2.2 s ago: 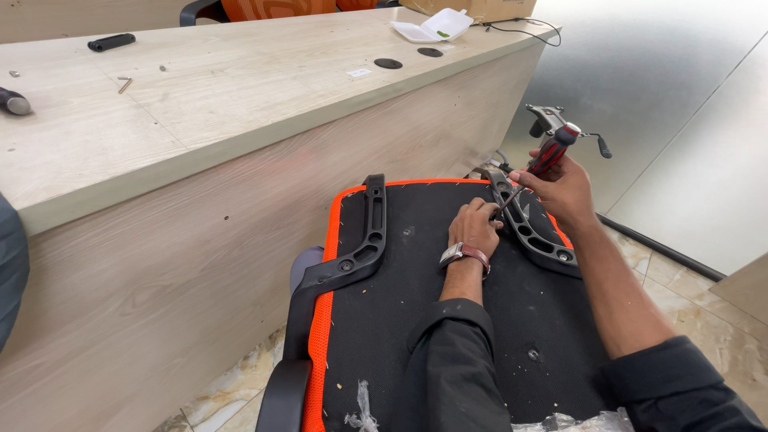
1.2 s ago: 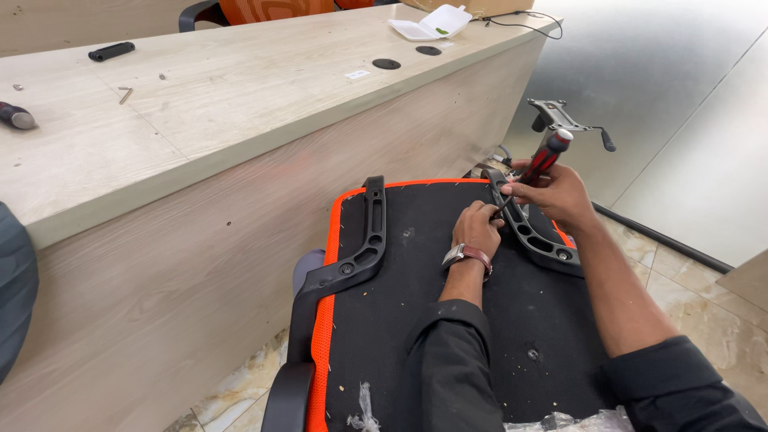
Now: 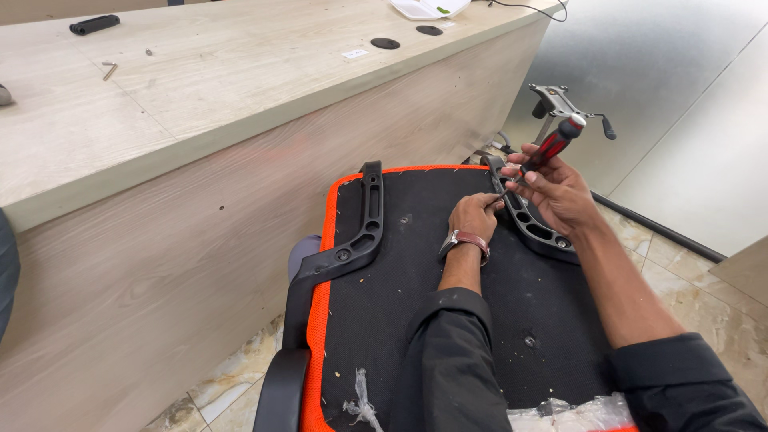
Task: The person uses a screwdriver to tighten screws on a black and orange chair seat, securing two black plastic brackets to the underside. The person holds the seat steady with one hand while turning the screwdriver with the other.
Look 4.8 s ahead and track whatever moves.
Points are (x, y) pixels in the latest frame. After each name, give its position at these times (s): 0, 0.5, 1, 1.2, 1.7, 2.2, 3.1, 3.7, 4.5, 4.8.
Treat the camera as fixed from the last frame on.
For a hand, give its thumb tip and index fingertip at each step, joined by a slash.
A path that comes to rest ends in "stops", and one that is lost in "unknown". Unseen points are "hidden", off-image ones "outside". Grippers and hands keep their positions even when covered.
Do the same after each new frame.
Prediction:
right hand: (529, 174)/(525, 149) (530, 175)/(529, 152) (530, 173)/(530, 151) (517, 172)/(526, 154) (512, 172)/(520, 157) (515, 169)/(523, 153) (511, 177)/(524, 165) (516, 176)/(519, 161) (515, 173)/(524, 161) (526, 173)/(526, 153)

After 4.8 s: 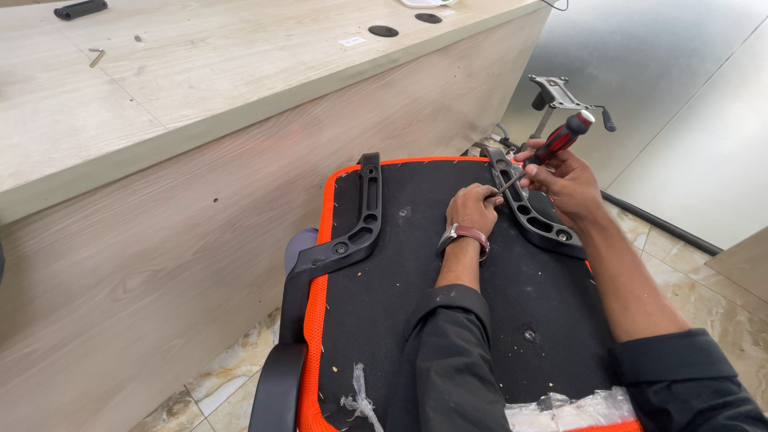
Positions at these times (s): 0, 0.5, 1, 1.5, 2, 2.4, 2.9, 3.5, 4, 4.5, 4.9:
right hand: (529, 166)/(530, 145) (525, 166)/(527, 146) (524, 165)/(526, 145) (515, 166)/(522, 150) (516, 172)/(524, 155) (525, 163)/(531, 144) (521, 167)/(527, 149) (510, 170)/(516, 158) (519, 171)/(522, 148) (527, 166)/(528, 145) (518, 167)/(520, 151)

